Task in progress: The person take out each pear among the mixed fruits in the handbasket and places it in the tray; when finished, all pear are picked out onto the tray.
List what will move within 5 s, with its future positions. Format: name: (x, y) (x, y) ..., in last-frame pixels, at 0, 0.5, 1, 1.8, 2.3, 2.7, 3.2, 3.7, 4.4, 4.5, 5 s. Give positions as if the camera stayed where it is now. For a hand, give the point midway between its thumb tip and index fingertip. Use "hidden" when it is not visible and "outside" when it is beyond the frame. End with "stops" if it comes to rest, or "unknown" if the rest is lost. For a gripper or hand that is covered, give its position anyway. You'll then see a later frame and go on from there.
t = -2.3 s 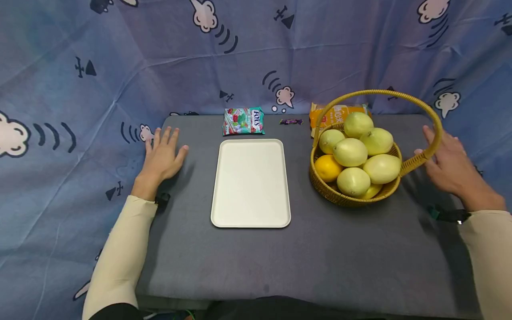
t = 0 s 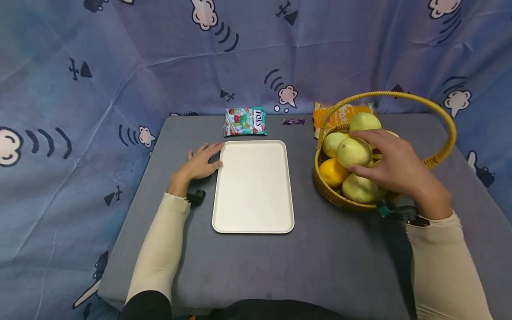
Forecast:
pale green pear: (354, 153) (318, 141) (265, 134) (237, 142) (233, 148) stops
right hand: (356, 153) (323, 142) (273, 133) (245, 140) (241, 145) (241, 144) (249, 156) (312, 184) (367, 192) (365, 192) (357, 187)

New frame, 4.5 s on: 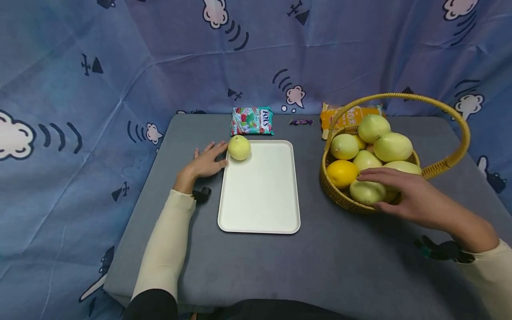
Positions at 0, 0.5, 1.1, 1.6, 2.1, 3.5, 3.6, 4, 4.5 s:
pale green pear: (367, 191) (364, 191) (364, 190) (361, 180) (326, 159) (265, 128) (264, 131) (262, 140) (261, 146)
right hand: (374, 194) (366, 190) (367, 192) (367, 180) (337, 158) (276, 125) (275, 127) (272, 135) (270, 141)

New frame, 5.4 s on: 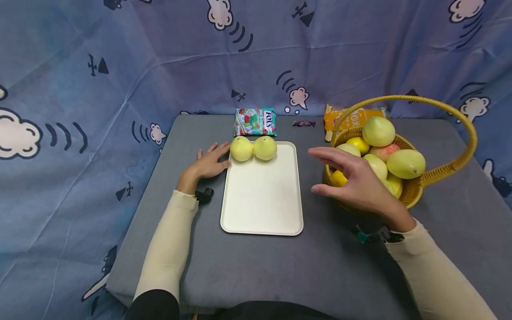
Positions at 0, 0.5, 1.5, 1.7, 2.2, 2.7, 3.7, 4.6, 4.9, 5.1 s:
pale green pear: (376, 194) (376, 194) (376, 193) (381, 191) (360, 176) (298, 168) (244, 169) (240, 171) stops
right hand: (320, 171) (397, 189) (381, 192) (387, 189) (367, 176) (306, 166) (252, 168) (253, 169) (279, 175) (314, 173)

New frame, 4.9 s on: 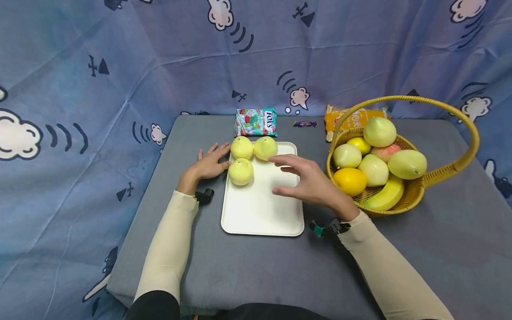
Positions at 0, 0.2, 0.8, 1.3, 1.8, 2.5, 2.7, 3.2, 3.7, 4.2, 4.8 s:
pale green pear: (407, 164) (407, 164) (407, 164) (403, 164) (401, 162) (399, 158) (383, 159) (320, 163) (282, 166) (269, 170) (267, 171)
right hand: (280, 176) (315, 174) (406, 166) (407, 164) (407, 162) (404, 156) (387, 159) (326, 161) (288, 164) (276, 167) (273, 169)

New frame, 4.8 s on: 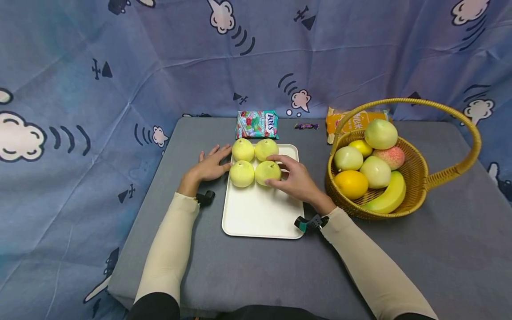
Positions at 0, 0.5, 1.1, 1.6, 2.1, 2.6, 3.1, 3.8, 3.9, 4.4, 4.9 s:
pale green pear: (381, 134) (381, 134) (381, 134) (381, 134) (380, 134) (381, 132) (381, 150) (352, 179) (342, 181) (292, 186) (252, 193)
right hand: (274, 171) (278, 170) (353, 154) (391, 132) (388, 127) (387, 126) (387, 146) (358, 179) (348, 181) (300, 187) (261, 194)

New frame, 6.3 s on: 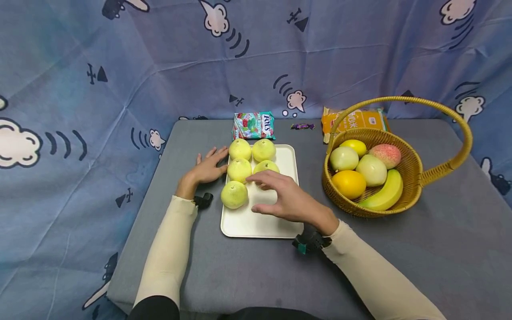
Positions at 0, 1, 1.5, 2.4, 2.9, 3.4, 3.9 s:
pale green pear: (371, 171) (371, 171) (371, 171) (371, 171) (375, 169) (374, 159) (341, 164)
right hand: (258, 194) (375, 152) (379, 161) (376, 166) (381, 164) (378, 155) (346, 162)

